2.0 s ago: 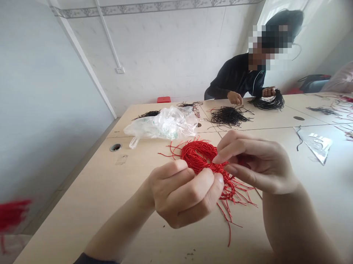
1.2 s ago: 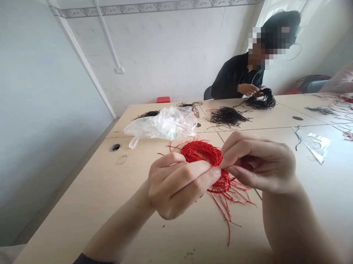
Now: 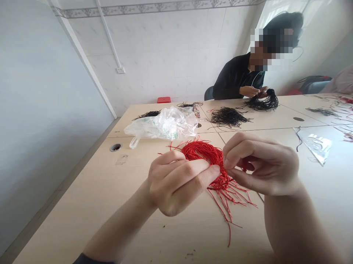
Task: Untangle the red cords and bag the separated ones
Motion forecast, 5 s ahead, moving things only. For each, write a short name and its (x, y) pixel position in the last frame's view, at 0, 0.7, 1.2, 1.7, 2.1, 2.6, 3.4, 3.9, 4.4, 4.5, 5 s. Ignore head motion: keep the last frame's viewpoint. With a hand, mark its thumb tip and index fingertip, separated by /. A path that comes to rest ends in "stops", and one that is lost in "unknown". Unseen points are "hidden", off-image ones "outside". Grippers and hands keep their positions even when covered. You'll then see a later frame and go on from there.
small bunch of knotted red cords: (222, 173) (221, 174) (224, 175) (226, 176) (227, 180) (224, 176) (219, 175) (220, 171) (220, 171) (219, 170) (211, 161)
left hand: (203, 177)/(217, 176) (206, 181)/(218, 175) (208, 181)/(219, 177) (210, 189)/(223, 183) (212, 186)/(222, 185) (220, 180)/(221, 175) (216, 176)/(220, 174) (218, 174)/(214, 173) (219, 177)/(214, 170) (218, 177)/(213, 168) (212, 165)/(208, 160)
right hand: (226, 171)/(229, 170) (227, 172)/(228, 171) (228, 171)/(228, 177) (231, 171)/(220, 172) (227, 174)/(223, 174) (228, 167)/(225, 170) (226, 170)/(219, 168) (224, 169)/(221, 168) (221, 169)/(225, 168) (221, 170)/(224, 168) (216, 157)/(217, 160)

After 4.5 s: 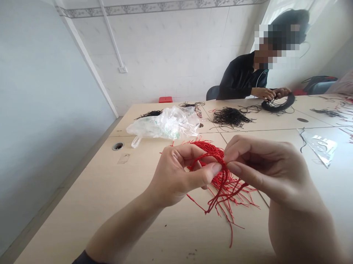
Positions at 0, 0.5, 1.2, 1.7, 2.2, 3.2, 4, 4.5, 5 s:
small bunch of knotted red cords: (223, 170) (215, 161) (215, 158) (213, 156) (211, 153) (210, 153) (212, 154) (211, 153) (202, 152)
left hand: (222, 177)/(217, 168) (216, 165)/(212, 161) (217, 156)/(217, 162) (213, 152)/(211, 157) (210, 154)/(208, 156) (211, 156)/(207, 157) (211, 155)/(214, 152) (212, 158)/(210, 154) (207, 155)/(211, 166)
right hand: (225, 171)/(228, 169) (220, 158)/(221, 161) (214, 155)/(223, 158) (214, 154)/(218, 156) (214, 155)/(220, 154) (219, 157)/(215, 156) (218, 156)/(223, 159) (220, 154)/(224, 157) (218, 156)/(207, 154)

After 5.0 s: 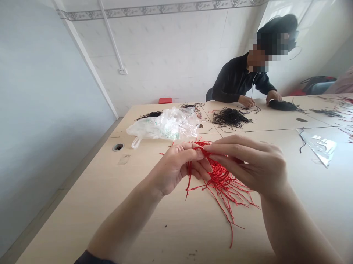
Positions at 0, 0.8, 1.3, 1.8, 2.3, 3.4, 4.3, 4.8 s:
small bunch of knotted red cords: (201, 151) (204, 152) (204, 157) (205, 156) (205, 152) (200, 152) (167, 180) (165, 177)
left hand: (206, 154)/(210, 165) (209, 154)/(213, 158) (210, 162)/(210, 164) (205, 161)/(207, 163) (211, 158)/(212, 159) (203, 151)/(202, 157) (167, 169)/(167, 163) (166, 165)/(167, 164)
right hand: (217, 155)/(207, 153) (218, 155)/(212, 151) (216, 158)/(211, 158) (217, 152)/(215, 156) (213, 151)/(212, 152) (206, 151)/(212, 161) (213, 162)/(211, 160) (215, 164)/(214, 164)

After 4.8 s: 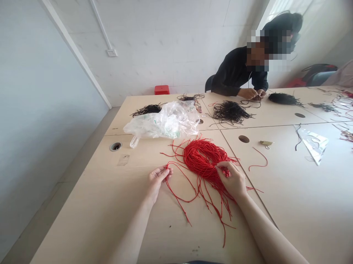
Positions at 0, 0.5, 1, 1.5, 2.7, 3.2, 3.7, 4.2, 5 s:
small bunch of knotted red cords: (169, 182) (169, 181) (175, 184) (178, 179) (175, 183) (177, 184) (167, 151) (160, 165) (184, 167)
left hand: (170, 170)/(170, 167) (169, 168)/(169, 171) (173, 174)/(175, 171) (178, 176)/(179, 179) (176, 174)/(177, 177) (181, 173)/(188, 188) (161, 144)/(167, 159) (144, 144)/(143, 158) (183, 158)/(187, 155)
right hand: (218, 168)/(217, 168) (225, 163)/(224, 157) (226, 168)/(221, 167) (179, 171)/(174, 176) (182, 175)/(177, 172) (184, 175)/(174, 171) (187, 158)/(182, 161) (195, 169)/(197, 178) (180, 167)/(175, 172)

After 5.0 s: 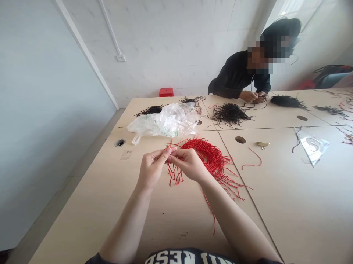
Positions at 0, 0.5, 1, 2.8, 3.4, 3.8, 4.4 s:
small bunch of knotted red cords: (172, 158) (157, 170) (133, 159) (173, 173) (174, 174) (160, 170) (168, 174)
left hand: (171, 150)/(175, 148) (135, 147)/(139, 147) (125, 152)/(127, 148) (180, 168)/(181, 170) (177, 176)/(179, 176) (158, 167)/(159, 165) (173, 167)/(179, 164)
right hand: (167, 157)/(165, 162) (173, 190)/(171, 193) (184, 154)/(176, 148) (188, 152)/(184, 156) (189, 158)/(192, 162) unknown

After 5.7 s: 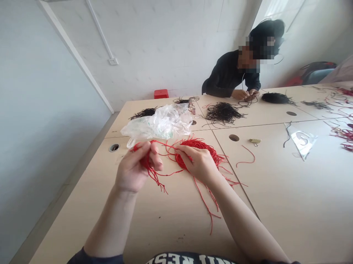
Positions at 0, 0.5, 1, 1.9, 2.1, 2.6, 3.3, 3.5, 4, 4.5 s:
small bunch of knotted red cords: (149, 158) (159, 152) (173, 154) (169, 156) (166, 156) (152, 150) (149, 157) (152, 159) (151, 159) (148, 159)
left hand: (148, 143)/(152, 151) (152, 130)/(165, 127) (170, 135)/(189, 136) (169, 138)/(183, 135) (162, 136)/(176, 131) (146, 133)/(150, 121) (131, 135)/(124, 147) (133, 135)/(125, 146) (135, 133)/(126, 145) (132, 133)/(123, 146)
right hand: (181, 153)/(175, 150) (182, 150)/(177, 149) (177, 151)/(174, 152) (175, 156)/(171, 163) (175, 161)/(174, 170) (190, 170)/(183, 165) (191, 158)/(190, 160) (179, 167)/(179, 164) (187, 151)/(187, 153) (187, 160)/(185, 163)

